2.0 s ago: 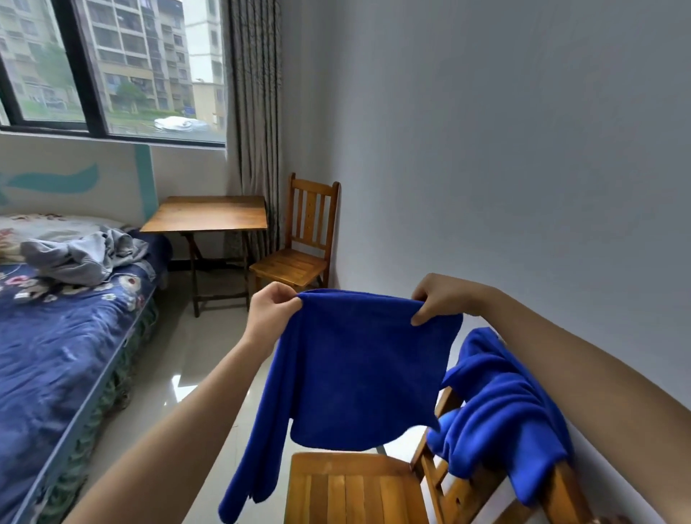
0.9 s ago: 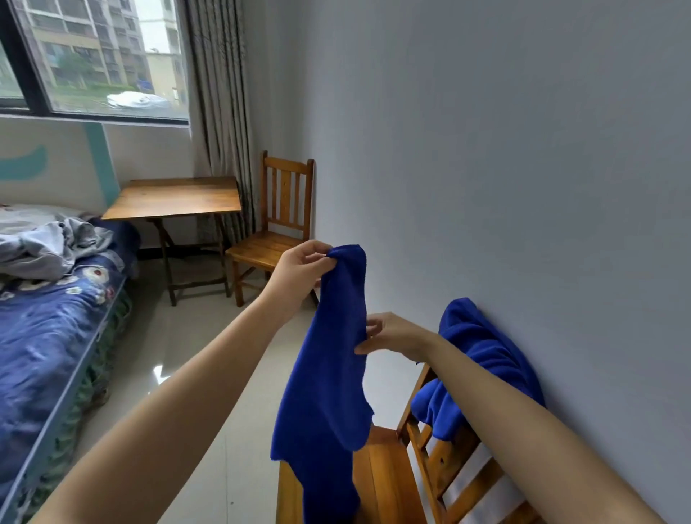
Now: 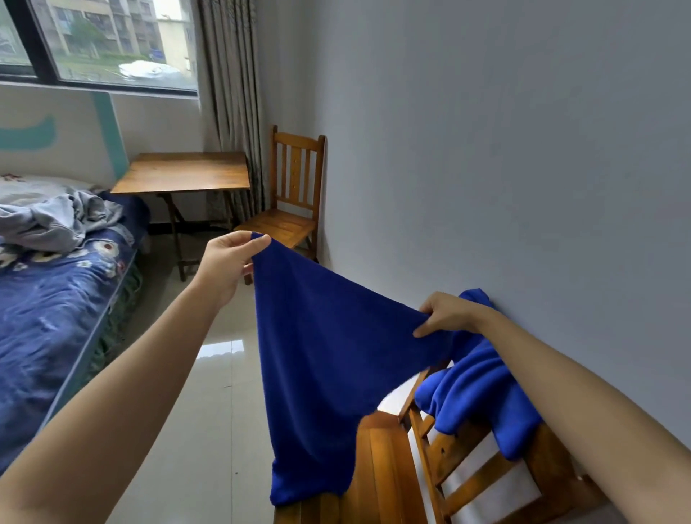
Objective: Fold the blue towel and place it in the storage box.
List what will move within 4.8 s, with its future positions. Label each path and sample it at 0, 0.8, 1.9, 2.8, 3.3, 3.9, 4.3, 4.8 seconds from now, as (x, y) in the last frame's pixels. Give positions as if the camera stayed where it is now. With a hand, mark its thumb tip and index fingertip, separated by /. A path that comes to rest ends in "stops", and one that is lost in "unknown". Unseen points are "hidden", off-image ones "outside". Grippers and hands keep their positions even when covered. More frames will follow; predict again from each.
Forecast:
blue towel: (329, 351) (351, 274) outside outside (336, 518) (337, 509) stops
left hand: (269, 239)/(270, 241) (263, 164)/(262, 165) outside outside (244, 507)/(254, 508) (262, 477)/(269, 475) (269, 481)/(274, 483) (279, 465)/(285, 471)
right hand: (416, 334)/(424, 336) (464, 200)/(475, 197) outside outside (414, 474)/(416, 477) (387, 443)/(386, 451) (378, 438)/(391, 447) (381, 438)/(384, 441)

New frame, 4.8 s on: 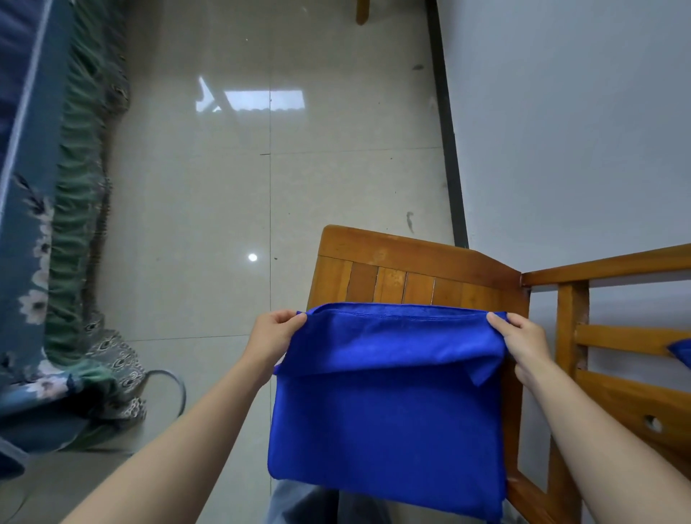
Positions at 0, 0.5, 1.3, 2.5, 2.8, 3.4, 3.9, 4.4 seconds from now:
blue towel: (391, 405) (389, 402) (365, 191) (418, 249) (388, 339) (388, 354) (391, 335) (387, 331)
left hand: (303, 313)/(311, 324) (297, 312)/(308, 314) (127, 160)/(96, 125) (168, 222)/(150, 209) (233, 400)/(234, 395) (249, 371)/(252, 365) (277, 285)/(281, 275) (297, 266)/(285, 249)
right hand: (486, 313)/(487, 313) (484, 314)/(481, 317) (618, 154)/(635, 125) outside (537, 420)/(524, 414) (532, 398)/(522, 395) (520, 326)/(515, 317) (497, 307)/(510, 302)

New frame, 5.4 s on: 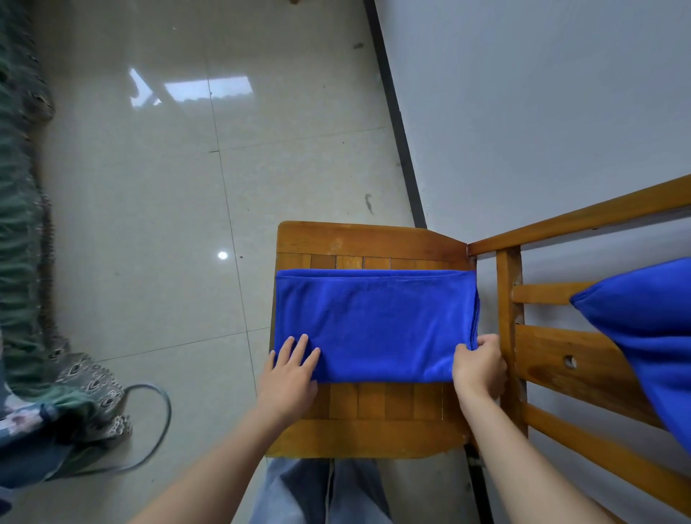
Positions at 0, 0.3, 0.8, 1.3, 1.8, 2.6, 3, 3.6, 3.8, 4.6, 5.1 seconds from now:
blue towel: (376, 325) (364, 326) (336, 315) (334, 322) (337, 323) (338, 320) (368, 315) hidden hidden hidden hidden
left hand: (316, 370)/(317, 336) (297, 357)/(287, 332) (284, 332)/(292, 328) (293, 338)/(288, 321) (303, 411)/(314, 362) (293, 389)/(311, 352) (288, 382)/(321, 324) unknown
right hand: (465, 344)/(474, 344) (417, 339)/(425, 340) (314, 340)/(321, 338) (343, 350)/(342, 334) (372, 425)/(355, 367) (378, 385)/(363, 360) (424, 350)/(406, 328) unknown

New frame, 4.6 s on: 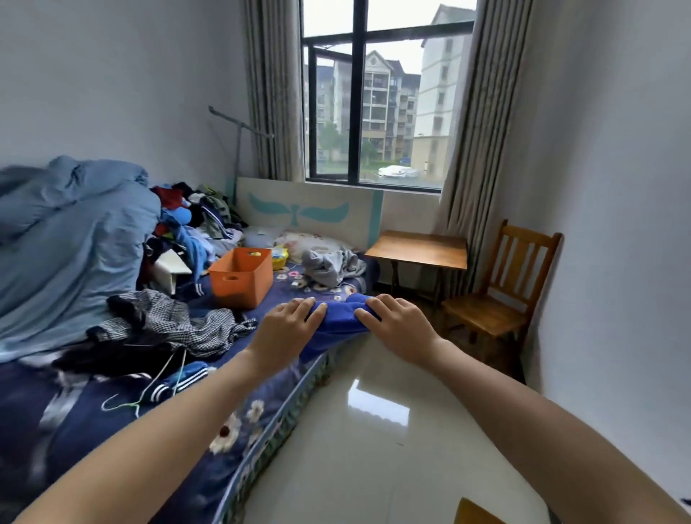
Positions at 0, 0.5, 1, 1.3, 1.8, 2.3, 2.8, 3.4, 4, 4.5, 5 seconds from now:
blue towel: (339, 322) (248, 339) (273, 312) (309, 288) (316, 280) (314, 273) (325, 266) (297, 254) (267, 241) (245, 252) (242, 264)
left hand: (303, 323)/(319, 302) (206, 340)/(222, 318) (241, 314)/(254, 297) (287, 286)/(296, 273) (294, 289)/(304, 268) (297, 283)/(305, 264) (315, 275)/(319, 261) (292, 260)/(293, 245) (260, 244)/(261, 233) (241, 254)/(239, 247) (238, 265)/(237, 263)
right hand: (374, 316)/(362, 306) (282, 333)/(265, 321) (302, 303)/(291, 295) (332, 277)/(325, 275) (333, 270)/(327, 268) (328, 261)/(322, 260) (340, 260)/(333, 256) (311, 250)/(302, 245) (276, 234)/(269, 230) (255, 244)/(248, 243) (248, 252)/(242, 251)

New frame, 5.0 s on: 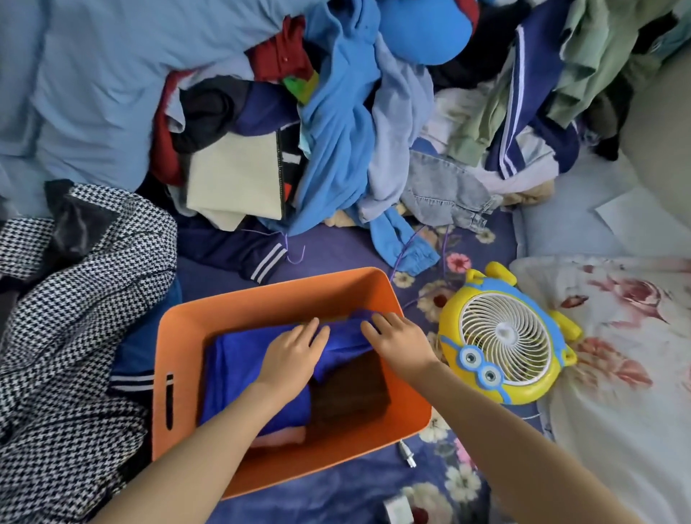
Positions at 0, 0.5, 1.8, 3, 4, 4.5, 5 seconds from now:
blue towel: (341, 340) (341, 363) (341, 363) hidden hidden hidden hidden
left hand: (300, 350)/(318, 334) (316, 465)/(318, 441) outside unknown
right hand: (383, 338)/(368, 321) (387, 390)/(385, 379) outside unknown

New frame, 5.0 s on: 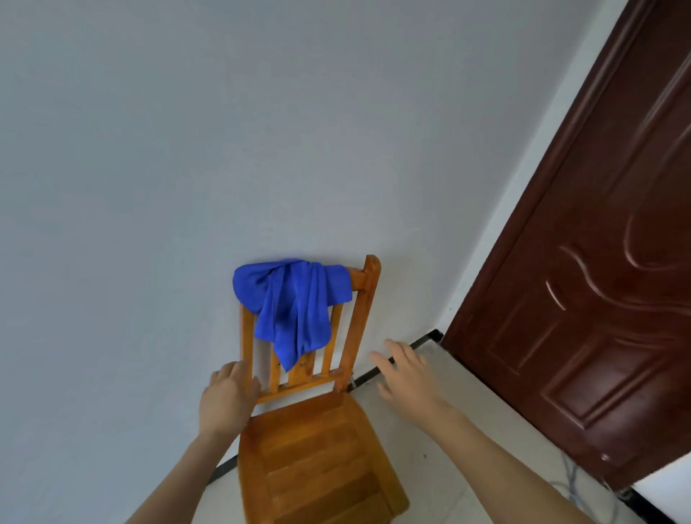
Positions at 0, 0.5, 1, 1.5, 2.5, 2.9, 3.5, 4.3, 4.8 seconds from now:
blue towel: (292, 303) (292, 303) (292, 303) (297, 300) (323, 313) (393, 395) (447, 442) (445, 429) (499, 521)
left hand: (255, 374)/(247, 360) (282, 321)/(270, 312) (307, 320)/(291, 321) (294, 320)/(280, 298) (310, 295)/(309, 294) (379, 345)/(377, 345) (439, 363)/(424, 364) (484, 481)/(473, 473) (497, 415)/(491, 407)
right hand: (381, 423)/(376, 383) (361, 322)/(352, 301) (364, 311)/(352, 292) (331, 274)/(321, 256) (374, 301)/(370, 291) (394, 316)/(387, 320) (431, 387)/(406, 384) (454, 344)/(469, 351) (497, 405)/(483, 405)

